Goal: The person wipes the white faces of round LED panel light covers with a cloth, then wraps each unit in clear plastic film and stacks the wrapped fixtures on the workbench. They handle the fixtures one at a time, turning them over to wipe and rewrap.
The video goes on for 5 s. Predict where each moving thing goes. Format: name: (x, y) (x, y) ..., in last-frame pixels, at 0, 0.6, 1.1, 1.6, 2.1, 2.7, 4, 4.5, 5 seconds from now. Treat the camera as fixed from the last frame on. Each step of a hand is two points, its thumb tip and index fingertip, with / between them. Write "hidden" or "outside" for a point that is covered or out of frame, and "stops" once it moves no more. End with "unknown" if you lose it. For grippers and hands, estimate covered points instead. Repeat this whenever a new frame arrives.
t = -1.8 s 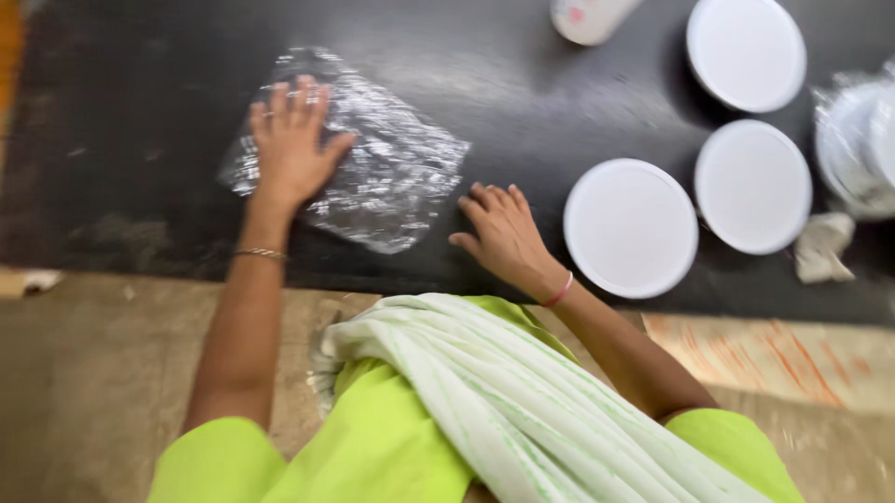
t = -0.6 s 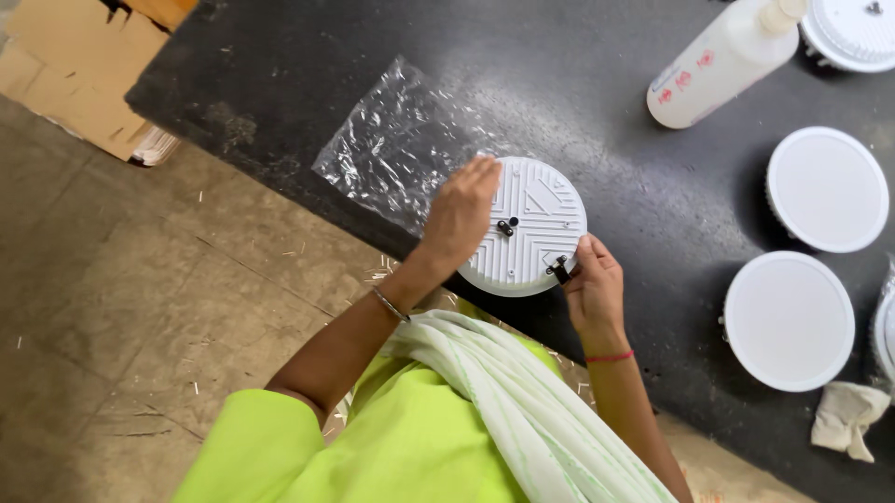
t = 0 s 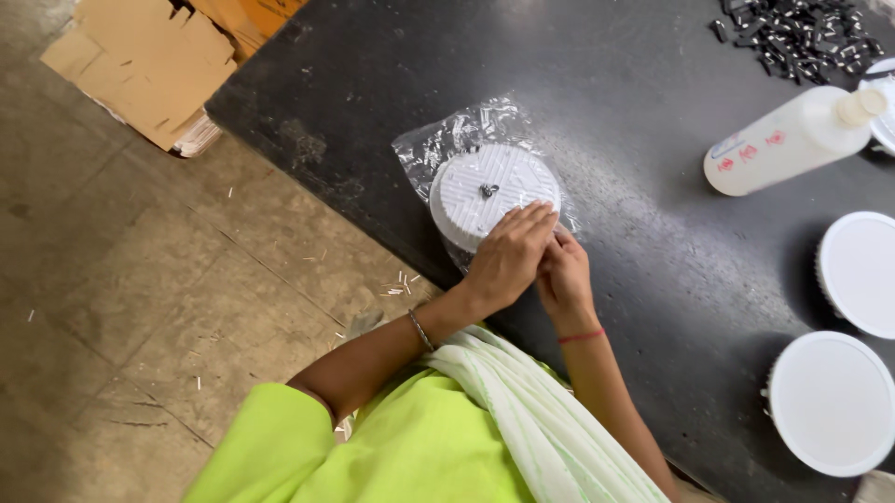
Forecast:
round white LED panel light: (494, 198) (476, 160) (550, 254) (563, 300) (579, 310) (585, 312) (559, 290) (590, 353) outside
clear plastic bag: (482, 175) (478, 171) (573, 245) (589, 292) (602, 298) (603, 304) (567, 283) (600, 355) outside
left hand: (540, 240)/(553, 212) (461, 205)/(494, 178) (534, 232)/(548, 200) (590, 254)/(596, 241) (607, 255)/(609, 237) (590, 284)/(621, 272) (568, 257)/(562, 254) (614, 336)/(611, 337) outside
right hand: (542, 233)/(537, 217) (522, 202)/(520, 188) (661, 238)/(647, 223) (603, 280)/(596, 262) (619, 266)/(625, 234) (610, 278)/(594, 264) (597, 271)/(599, 259) (603, 389)/(622, 372) outside

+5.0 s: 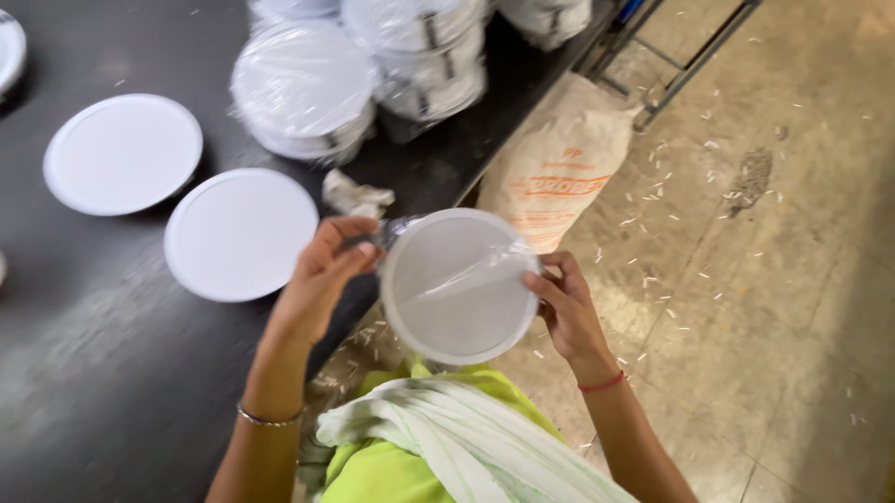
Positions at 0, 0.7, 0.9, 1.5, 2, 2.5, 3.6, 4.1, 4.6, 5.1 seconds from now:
round white LED panel light: (459, 285) outside outside outside outside outside hidden hidden hidden hidden
clear plastic bag: (454, 282) outside outside outside outside outside hidden hidden hidden hidden
clear plastic bag: hidden hidden hidden hidden outside outside (174, 368) (206, 386) (118, 439) (63, 468)
left hand: (368, 246)/(374, 224) (541, 137)/(541, 135) (558, 128)/(555, 127) (596, 101)/(590, 103) (624, 114)/(612, 117) (598, 54)/(537, 47) (174, 486)/(183, 491) (124, 488)/outside outside outside
right hand: (533, 280)/(542, 268) outside outside outside outside outside (128, 266)/(140, 254) (15, 387)/(65, 386) outside (132, 407)/(102, 363)

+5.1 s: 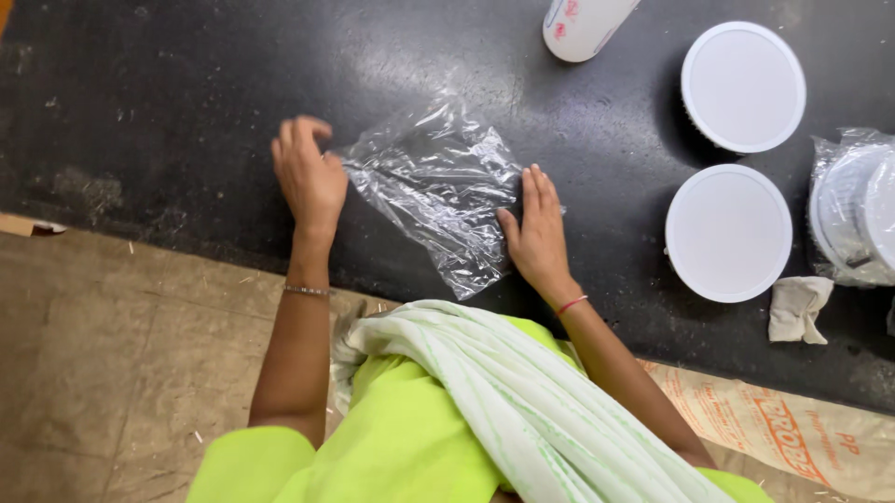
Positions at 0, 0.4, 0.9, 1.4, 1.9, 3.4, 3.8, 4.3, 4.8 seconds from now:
round white LED panel light: (729, 232) (729, 232) (729, 232) (728, 227) (708, 222) (537, 225) (478, 193) (459, 165) (511, 184)
clear plastic bag: (441, 189) (457, 189) (452, 189) (452, 187) (443, 184) (450, 182) (456, 179) (470, 182) (556, 157)
left hand: (326, 152)/(324, 127) (447, 117)/(437, 75) (440, 171)/(416, 133) (510, 265)/(509, 213) (516, 240)/(502, 231) (554, 246)/(546, 215) (557, 242)/(548, 206) (417, 225)/(454, 187) (496, 188)/(493, 154)
right hand: (498, 208)/(527, 167) (531, 196)/(551, 149) (524, 329)/(515, 309) (690, 286)/(704, 260) (801, 247)/(800, 245) (566, 284)/(561, 243) (536, 221)/(510, 211) (491, 209)/(488, 193) (724, 207)/(713, 183)

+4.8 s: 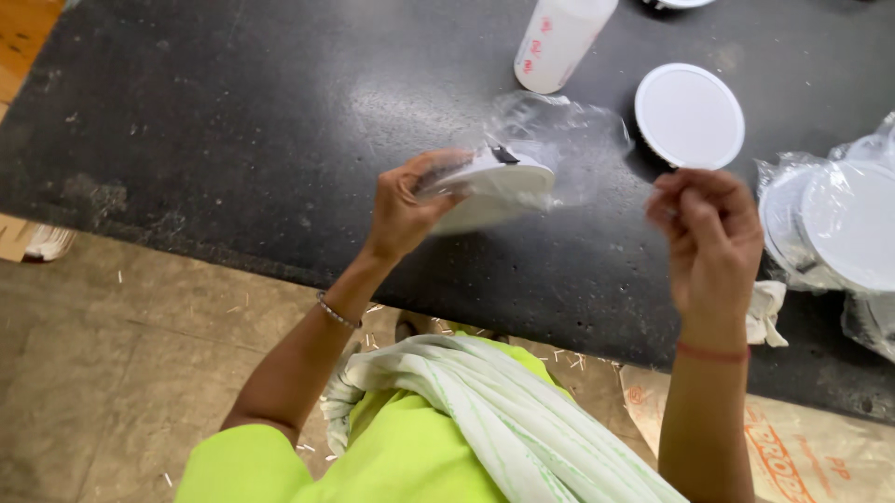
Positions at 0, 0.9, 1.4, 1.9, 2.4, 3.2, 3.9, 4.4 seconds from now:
round white LED panel light: (485, 191) (552, 293) (560, 285) (555, 285) (540, 284) (525, 290) (850, 208) (858, 208)
clear plastic bag: (524, 165) (556, 277) (555, 276) (542, 284) (535, 277) (514, 286) (832, 203) (848, 206)
left hand: (470, 193)/(467, 162) (569, 229)/(576, 217) (589, 269)/(598, 243) (638, 281)/(638, 259) (569, 226)/(555, 222) (537, 237)/(533, 236) (620, 199)/(615, 185) (620, 107)/(599, 84)
right hand: (673, 205)/(663, 184) (577, 251)/(567, 241) (580, 230)/(570, 206) (580, 245)/(568, 233) (583, 225)/(566, 207) (569, 282)/(562, 251) (836, 253)/(861, 246) (845, 281)/(859, 258)

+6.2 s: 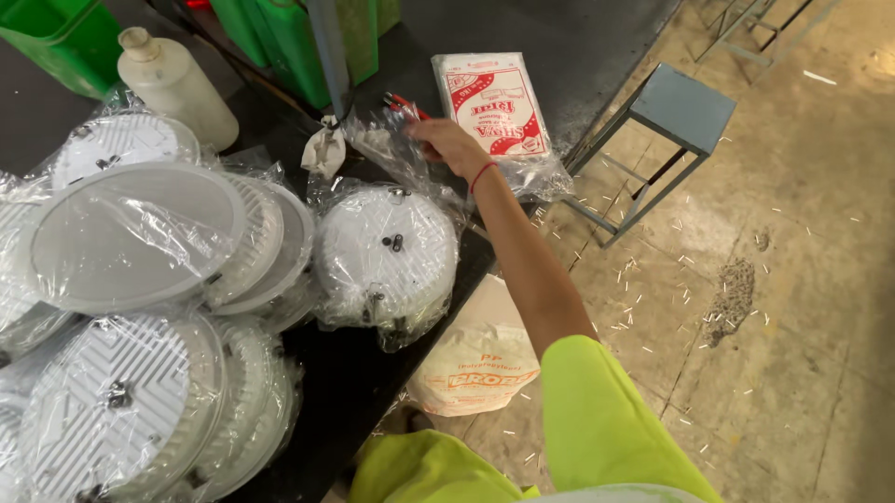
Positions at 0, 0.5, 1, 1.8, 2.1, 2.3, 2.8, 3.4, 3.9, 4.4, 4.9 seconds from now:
clear plastic bag: (392, 147) (422, 112) outside hidden outside outside outside outside outside outside outside
right hand: (406, 124)/(405, 131) (473, 65)/(463, 34) outside outside outside outside outside outside outside outside outside

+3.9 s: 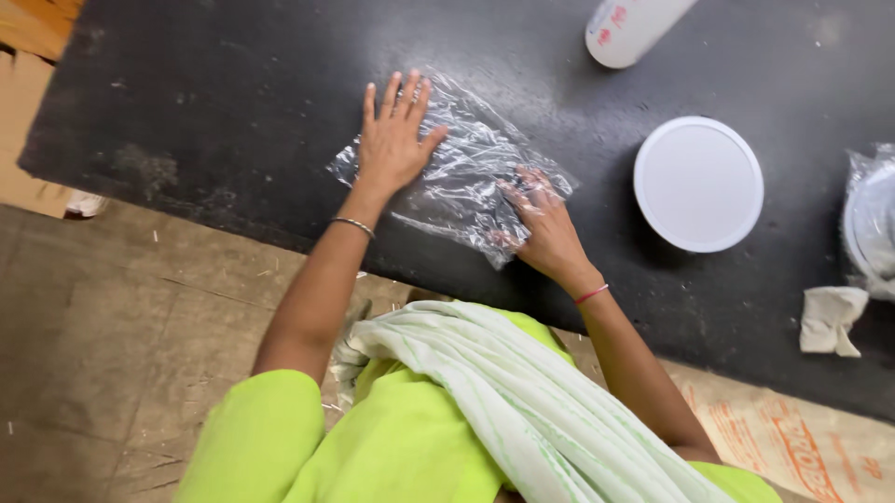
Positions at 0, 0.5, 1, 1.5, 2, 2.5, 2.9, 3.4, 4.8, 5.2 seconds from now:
round white LED panel light: (698, 183) (698, 183) (699, 181) (640, 222) (568, 230) (471, 207) (421, 172) (407, 169) (711, 319) (723, 317)
clear plastic bag: (459, 168) (460, 187) (467, 178) (467, 182) (448, 208) (427, 185) (422, 191) (414, 191) (755, 309) (764, 311)
left hand: (449, 122)/(426, 71) (475, 181)/(448, 129) (516, 251)/(511, 197) (545, 209)/(525, 175) (558, 230)/(541, 192) (529, 231)/(513, 193) (505, 279)/(480, 207) (424, 206)/(440, 181) (757, 256)/(763, 246) (776, 293)/(783, 276)
right hand: (492, 238)/(500, 184) (529, 296)/(500, 298) (667, 240)/(684, 202) (746, 206)/(729, 206) (637, 215)/(615, 215) (535, 219)/(520, 204) (488, 188)/(477, 181) (491, 203)/(479, 184) (762, 278)/(764, 228) (751, 265)/(762, 236)

